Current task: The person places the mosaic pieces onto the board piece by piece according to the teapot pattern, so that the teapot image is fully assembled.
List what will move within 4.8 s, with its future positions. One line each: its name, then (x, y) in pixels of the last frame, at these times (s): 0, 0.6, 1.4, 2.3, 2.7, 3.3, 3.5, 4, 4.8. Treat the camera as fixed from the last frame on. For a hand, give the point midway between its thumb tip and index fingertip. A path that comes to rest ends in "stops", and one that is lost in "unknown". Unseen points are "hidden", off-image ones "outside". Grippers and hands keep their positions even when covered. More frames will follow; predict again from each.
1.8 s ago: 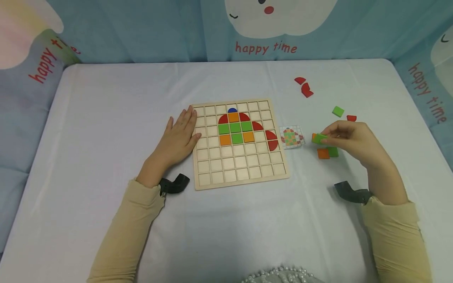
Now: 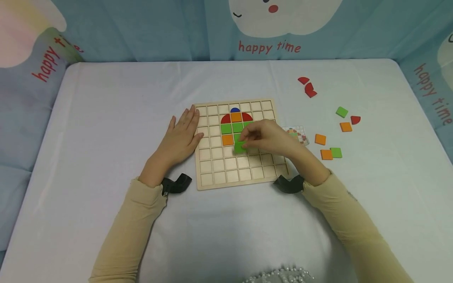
green square tile: (240, 147) (229, 151) stops
right hand: (237, 145) (227, 150) (226, 148) (287, 132) (312, 131) (321, 135) (320, 136) (318, 140) (318, 142)

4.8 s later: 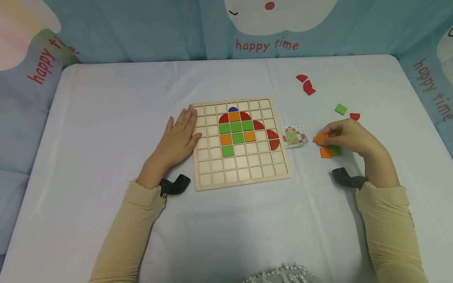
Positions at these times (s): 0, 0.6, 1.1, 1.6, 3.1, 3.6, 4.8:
orange square tile: (321, 138) (324, 129) (315, 126) (289, 129) (244, 147) (241, 149) (240, 149)
right hand: (317, 141) (320, 133) (312, 129) (285, 130) (244, 148) (242, 148) (271, 137)

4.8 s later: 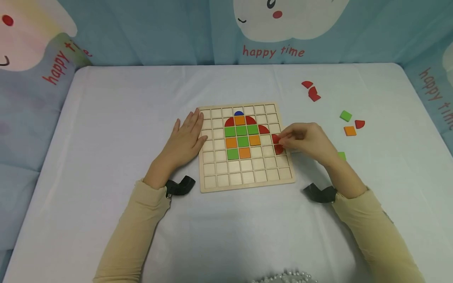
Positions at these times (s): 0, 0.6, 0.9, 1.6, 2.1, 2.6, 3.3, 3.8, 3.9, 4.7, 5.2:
green square tile: (342, 156) (342, 156) (342, 156) (339, 156) (337, 156) (335, 156) (332, 153) (332, 156) (332, 156) (333, 158) (332, 152)
orange square tile: (330, 159) (330, 159) (330, 159) (330, 158) (328, 159) (327, 158) (323, 155) stops
right hand: (276, 141) (327, 150) (332, 152) (328, 159) (327, 160) (324, 158) (321, 156) (329, 156) (330, 156) (330, 159) (334, 153)

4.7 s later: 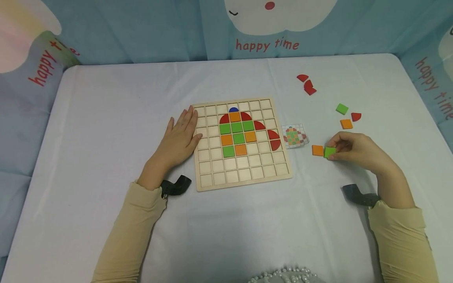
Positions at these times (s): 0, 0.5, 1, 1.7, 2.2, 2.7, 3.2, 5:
green square tile: (330, 153) (329, 147) (324, 139) (268, 140) (257, 147) (253, 147) stops
right hand: (327, 154) (331, 148) (327, 138) (266, 138) (255, 144) (252, 144) (251, 146) (315, 142)

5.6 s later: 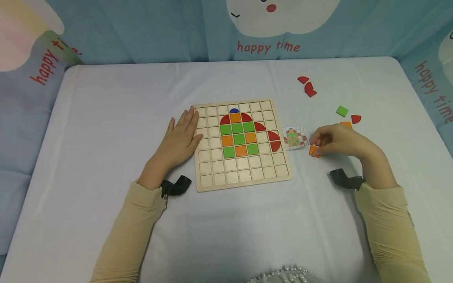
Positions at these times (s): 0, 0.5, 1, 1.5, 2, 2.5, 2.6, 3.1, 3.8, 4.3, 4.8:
orange square tile: (314, 150) (314, 151) (314, 151) (319, 143) (316, 139) (301, 143) (296, 145) (277, 156) (249, 160) (233, 163) (230, 165)
right hand: (311, 150) (310, 151) (311, 152) (317, 145) (315, 137) (299, 141) (294, 143) (273, 154) (246, 158) (230, 161) (227, 162)

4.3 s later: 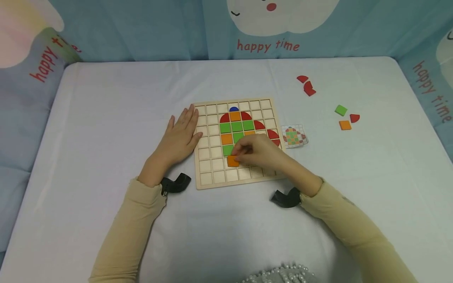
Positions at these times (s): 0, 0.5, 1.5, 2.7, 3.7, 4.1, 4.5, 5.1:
right hand: (230, 159) (226, 160) (242, 153) (323, 107) (342, 109) (343, 106) (336, 109) (338, 112)

